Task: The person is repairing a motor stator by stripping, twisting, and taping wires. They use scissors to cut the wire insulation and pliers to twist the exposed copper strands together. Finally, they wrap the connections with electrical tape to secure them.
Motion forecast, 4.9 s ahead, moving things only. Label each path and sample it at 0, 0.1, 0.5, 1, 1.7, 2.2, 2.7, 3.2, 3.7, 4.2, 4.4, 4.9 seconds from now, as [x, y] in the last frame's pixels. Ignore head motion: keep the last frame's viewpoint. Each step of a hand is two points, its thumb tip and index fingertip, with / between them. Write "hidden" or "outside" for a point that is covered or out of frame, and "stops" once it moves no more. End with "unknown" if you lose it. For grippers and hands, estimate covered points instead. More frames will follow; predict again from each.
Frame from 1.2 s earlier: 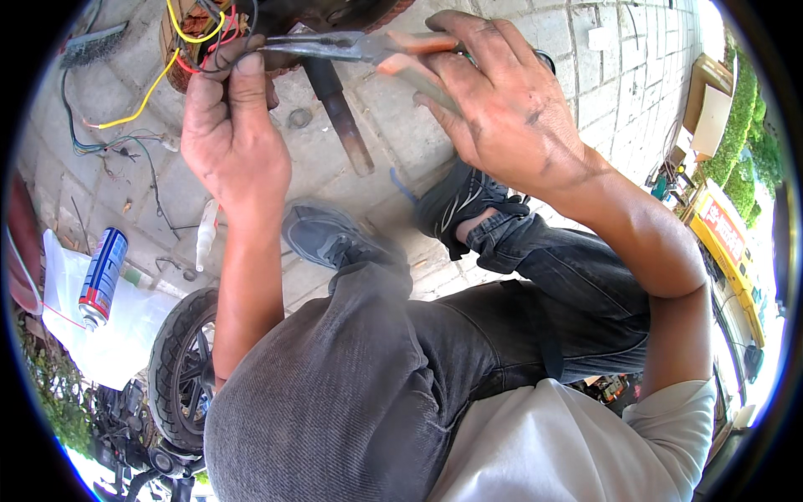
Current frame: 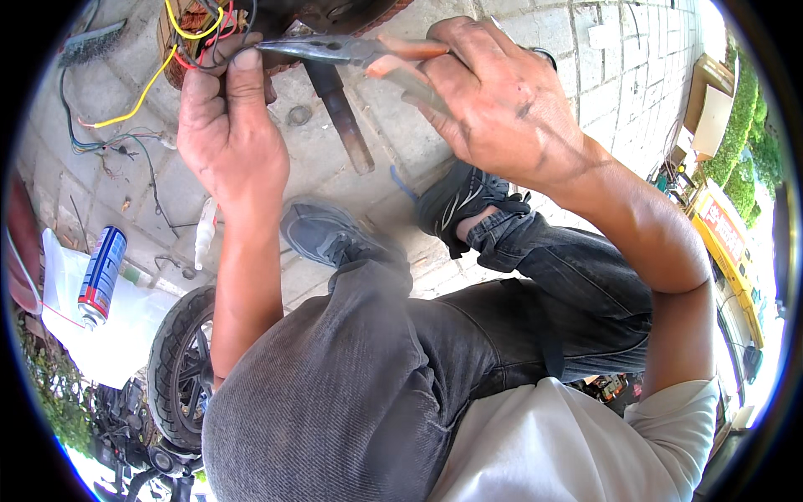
orange-handled needle-nose pliers: [374, 54] [371, 59] [366, 83] [451, 146] [395, 171] stops
black stator wires with bare ends: [233, 50] [235, 48] [234, 48] [248, 47] [247, 52] [246, 38] [247, 51] [263, 51] [269, 21] [277, 31] [257, 40] [257, 40]
left hand: [250, 54]/[253, 36] [251, 54]/[253, 34] [251, 55]/[253, 36] [279, 48]/[251, 48] [269, 59]/[249, 45] [260, 57]/[246, 50] [261, 62]/[258, 48] [297, 72]/[243, 57] [240, 43]/[230, 36] [252, 56]/[234, 45] [215, 146]/[201, 129] [358, 198]/[347, 170]
right hand: [439, 90]/[417, 62] [429, 96]/[393, 65] [387, 133]/[386, 129] [461, 200]/[445, 159] [277, 74]/[294, 53] [278, 43]/[289, 29] [299, 118]/[295, 100] [372, 70]/[367, 50] [562, 133]/[558, 127] [597, 157]/[601, 152] [554, 89]/[548, 83] [473, 84]/[463, 67]

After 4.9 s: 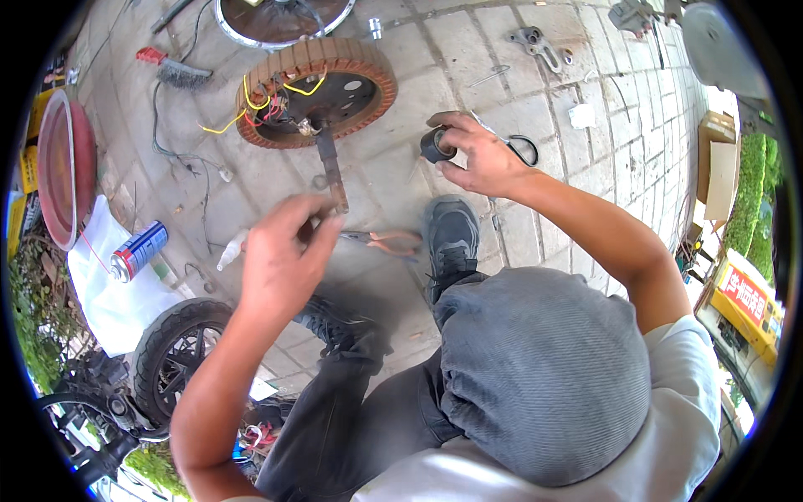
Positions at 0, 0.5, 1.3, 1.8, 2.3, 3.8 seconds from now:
black electrical tape roll: [438, 144] [396, 169] [404, 177] [386, 185] [367, 132] [323, 118]
left hand: [334, 229]/[331, 210] [364, 193]/[356, 157] [369, 185]/[367, 179] [344, 188]/[353, 194] [310, 151]/[299, 138] [285, 127]/[282, 123]
right hand: [447, 166]/[439, 153] [404, 127]/[377, 157] [401, 130]/[391, 165] [401, 203]/[399, 193] [376, 148]/[378, 145] [322, 130]/[319, 112]

